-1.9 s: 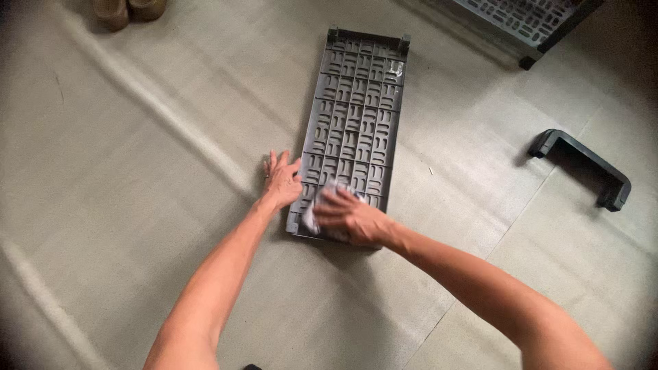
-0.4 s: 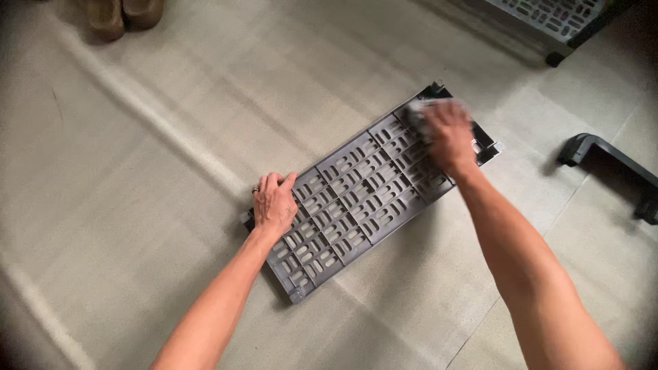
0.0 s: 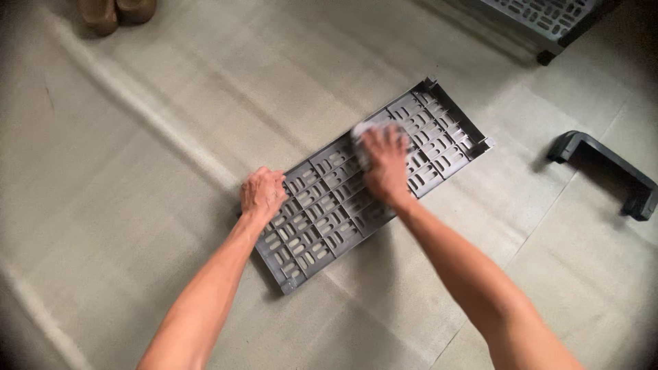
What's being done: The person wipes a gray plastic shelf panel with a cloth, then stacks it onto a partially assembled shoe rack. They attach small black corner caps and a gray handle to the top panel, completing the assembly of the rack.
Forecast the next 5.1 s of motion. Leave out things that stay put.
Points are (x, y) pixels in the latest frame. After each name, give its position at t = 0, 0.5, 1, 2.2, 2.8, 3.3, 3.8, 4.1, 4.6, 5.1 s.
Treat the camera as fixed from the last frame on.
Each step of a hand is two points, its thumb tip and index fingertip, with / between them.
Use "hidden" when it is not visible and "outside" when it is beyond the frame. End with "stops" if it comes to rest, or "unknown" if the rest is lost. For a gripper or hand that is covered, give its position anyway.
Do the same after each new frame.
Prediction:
gray perforated plastic shelf panel: (360, 182) (365, 177) (362, 179) (368, 160) (363, 176) (366, 179) (361, 178) (362, 179) (362, 201) (352, 201)
checkered cloth: (374, 143) (284, 230) (412, 132) (309, 238) (419, 172) (450, 123) (382, 167) (360, 203) (488, 243) (530, 277)
left hand: (282, 178)/(282, 172) (277, 177)/(284, 167) (282, 175)/(279, 174) (262, 189)/(256, 187) (277, 191)/(273, 163) (274, 191)/(278, 165) (273, 191)/(276, 166) (294, 192)/(290, 165) (417, 228)/(417, 212) (429, 239)/(430, 218)
right hand: (368, 156)/(361, 138) (297, 255)/(272, 242) (404, 138)/(390, 129) (322, 263)/(301, 245) (428, 188)/(409, 162) (446, 131)/(455, 104) (374, 181)/(361, 153) (371, 207)/(369, 182) (496, 229)/(493, 225) (544, 265)/(579, 264)

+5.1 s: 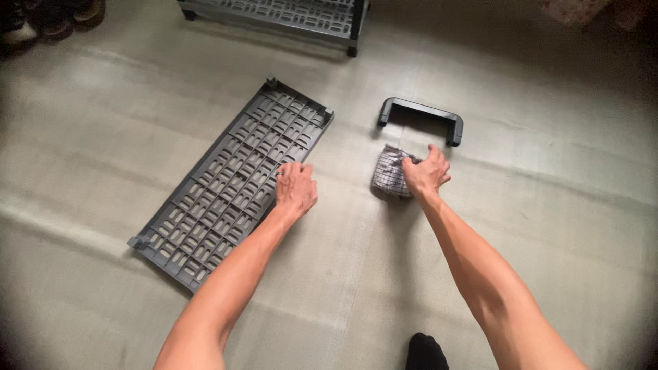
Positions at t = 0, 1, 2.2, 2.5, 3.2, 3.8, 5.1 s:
gray perforated plastic shelf panel: (236, 185) (250, 182) hidden hidden hidden hidden outside
left hand: (314, 184)/(308, 169) (272, 187)/(269, 178) unknown
right hand: (407, 160)/(430, 146) (310, 157)/(312, 156) outside unknown

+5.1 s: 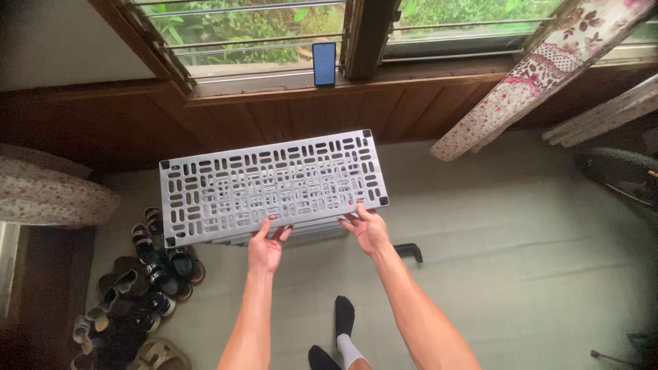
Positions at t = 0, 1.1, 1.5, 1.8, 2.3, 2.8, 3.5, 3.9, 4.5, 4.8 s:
gray perforated plastic shelf panel: (272, 188) (276, 184) (275, 187) (275, 187) (274, 184) (278, 178) (283, 181) stops
left hand: (265, 222)/(263, 219) (266, 217)/(265, 212) (273, 219)/(273, 218) (300, 218)/(301, 216) (343, 211)/(342, 208) (370, 201)/(371, 202) (377, 203)/(376, 201) (376, 201)/(375, 200) stops
right hand: (360, 206)/(356, 199) (360, 202)/(354, 200) (369, 210)/(362, 209) (387, 216)/(384, 213) (394, 202)/(388, 200) (389, 194)/(379, 193) (387, 197)/(379, 192) (386, 196)/(379, 192) (383, 189)/(377, 195) (385, 196)/(377, 190)

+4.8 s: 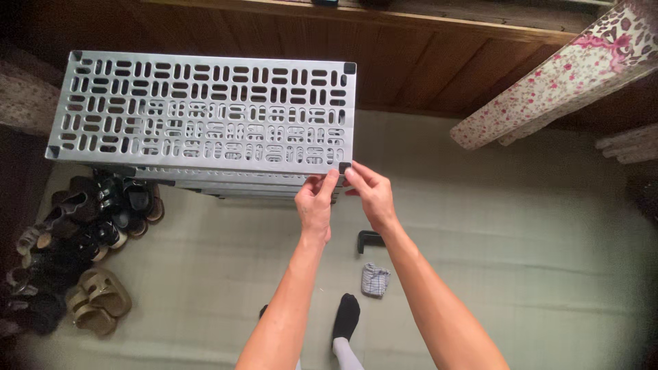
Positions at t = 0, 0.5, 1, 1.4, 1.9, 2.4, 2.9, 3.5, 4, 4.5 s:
gray perforated plastic shelf panel: (204, 112) (203, 113) (207, 110) (209, 108) (209, 108) (207, 108) (204, 114) (205, 115) (198, 126) (205, 139)
left hand: (332, 172)/(331, 169) (333, 175)/(331, 171) (335, 174)/(335, 170) (324, 170)/(332, 176) (316, 170)/(333, 171) (315, 170)/(333, 175) (333, 165)/(336, 168) (337, 172)/(338, 170) (321, 199)/(323, 197) (318, 215)/(283, 210)
right hand: (349, 170)/(344, 161) (351, 170)/(345, 163) (333, 138)/(341, 161) (341, 131)/(361, 141) (315, 125)/(351, 91) (324, 121)/(359, 93) (346, 132)/(332, 151) (350, 130)/(343, 130) (338, 159)/(335, 162) (350, 168)/(349, 168)

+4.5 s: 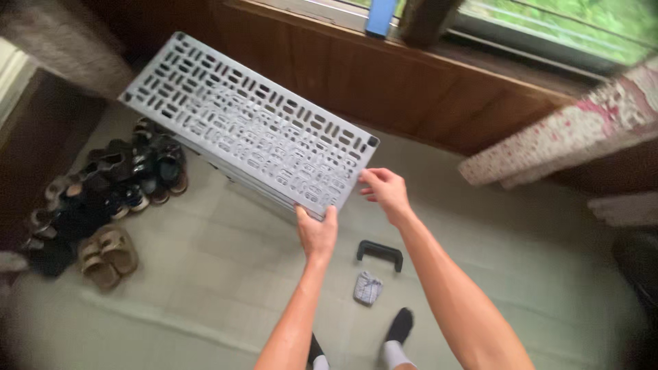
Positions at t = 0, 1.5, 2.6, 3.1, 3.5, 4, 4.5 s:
gray perforated plastic shelf panel: (250, 125) (257, 155) (283, 170) stops
left hand: (329, 207)/(300, 199) (363, 175)/(348, 163) (357, 179)/(348, 172) (359, 177)/(349, 171) (360, 183)/(360, 174) (354, 173)/(353, 166) (358, 171)/(352, 165)
right hand: (364, 172)/(363, 173) (361, 171)/(346, 157) (362, 168)/(346, 163) (366, 163)/(347, 163) (359, 154)/(349, 166) (361, 155)/(352, 166) (355, 158)/(351, 169)

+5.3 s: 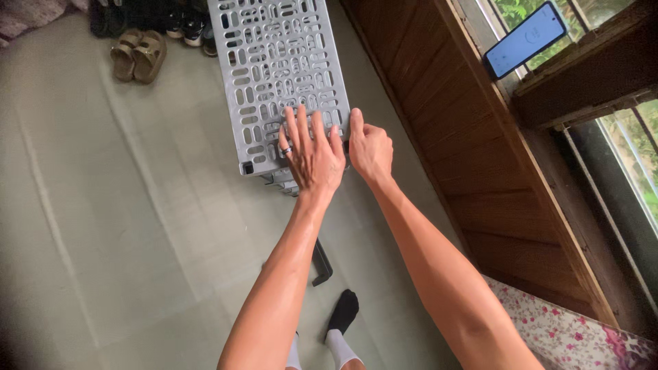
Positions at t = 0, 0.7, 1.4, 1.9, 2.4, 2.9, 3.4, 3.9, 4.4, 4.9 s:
gray perforated plastic shelf panel: (278, 67) (282, 69) (279, 63) (276, 54) (275, 53) (274, 54) (258, 46) (236, 41) (230, 21) (232, 13)
left hand: (335, 128)/(316, 113) (327, 116)/(308, 100) (324, 115)/(306, 96) (323, 116)/(303, 98) (270, 128)/(262, 116) (233, 132)/(228, 133) (227, 128)/(230, 135) (244, 122)/(216, 102) (255, 106)/(217, 78) (225, 117)/(203, 90)
right hand: (356, 111)/(351, 141) (351, 97)/(357, 106) (345, 97)/(353, 111) (357, 100)/(355, 126) (337, 103)/(359, 88) (261, 119)/(277, 99) (246, 124)/(264, 102) (271, 110)/(292, 88) (295, 82)/(340, 70) (292, 98)/(324, 74)

